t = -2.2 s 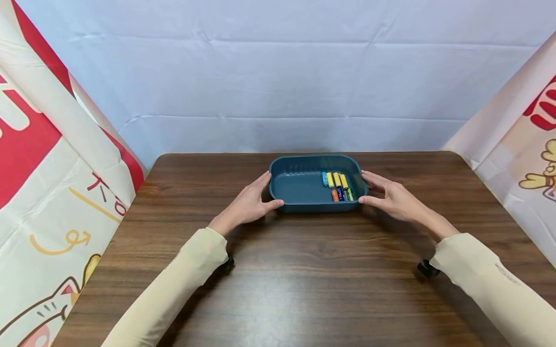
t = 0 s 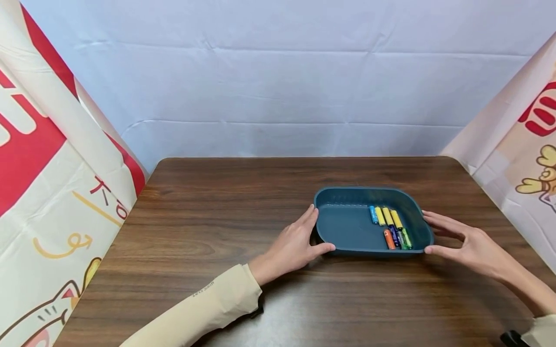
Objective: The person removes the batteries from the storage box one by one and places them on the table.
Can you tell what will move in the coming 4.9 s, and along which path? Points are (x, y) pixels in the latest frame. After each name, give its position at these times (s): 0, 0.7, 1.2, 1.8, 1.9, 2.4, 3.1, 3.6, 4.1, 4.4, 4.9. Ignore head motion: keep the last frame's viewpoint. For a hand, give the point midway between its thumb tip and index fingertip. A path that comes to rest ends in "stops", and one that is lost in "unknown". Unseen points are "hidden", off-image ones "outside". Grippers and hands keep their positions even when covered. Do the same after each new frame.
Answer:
dark teal storage box: (372, 222) (382, 227) stops
yellow battery: (381, 216) (389, 221) stops
orange battery: (389, 239) (399, 245) stops
left hand: (332, 226) (341, 233) (342, 234) (342, 231) (343, 229) (358, 219) (383, 211) (392, 211) (391, 215) (392, 215) (392, 220)
right hand: (428, 231) (440, 236) (442, 237) (442, 235) stops

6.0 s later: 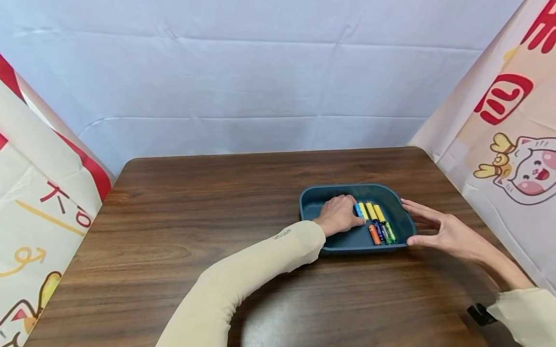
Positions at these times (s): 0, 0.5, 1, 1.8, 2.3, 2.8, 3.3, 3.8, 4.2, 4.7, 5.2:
light blue battery: (358, 210) (357, 208) (360, 199) (288, 197) (271, 213) (266, 219) stops
left hand: (367, 210) (364, 208) (366, 202) (295, 201) (279, 215) (273, 222) (271, 221) (271, 221) (272, 217) (309, 197) (364, 200)

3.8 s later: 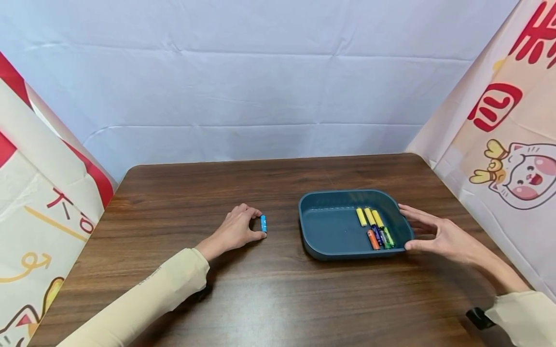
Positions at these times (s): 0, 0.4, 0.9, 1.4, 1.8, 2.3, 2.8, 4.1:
yellow battery: (361, 217) (361, 217) (361, 217) (361, 217) (361, 217) (361, 217) (364, 215) (359, 198)
left hand: (270, 226) (271, 222) (308, 202) (362, 204) (373, 213) (371, 212) (371, 215) (363, 200)

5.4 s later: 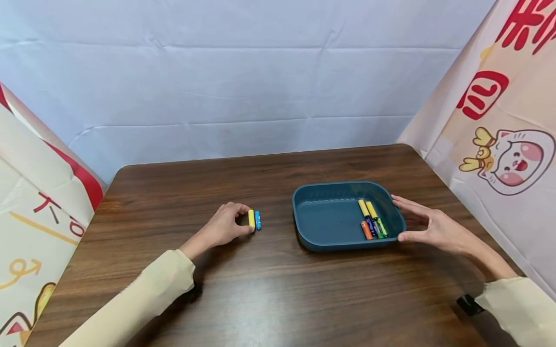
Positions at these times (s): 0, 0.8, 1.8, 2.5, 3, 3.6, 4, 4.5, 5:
left hand: (258, 221) (258, 222) (258, 220) (256, 220) (275, 203) (355, 205) (376, 215) (376, 226) (375, 228)

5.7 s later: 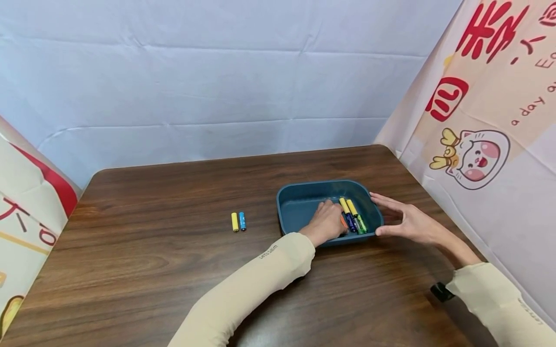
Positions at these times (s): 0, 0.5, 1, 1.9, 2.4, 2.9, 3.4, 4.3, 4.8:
orange battery: (344, 223) (343, 222) (343, 222) (344, 220) (343, 220) (343, 212) (305, 194) (228, 217) (226, 224)
left hand: (353, 221) (353, 222) (351, 225) (351, 227) (351, 227) (352, 214) (313, 198) (236, 217) (235, 224)

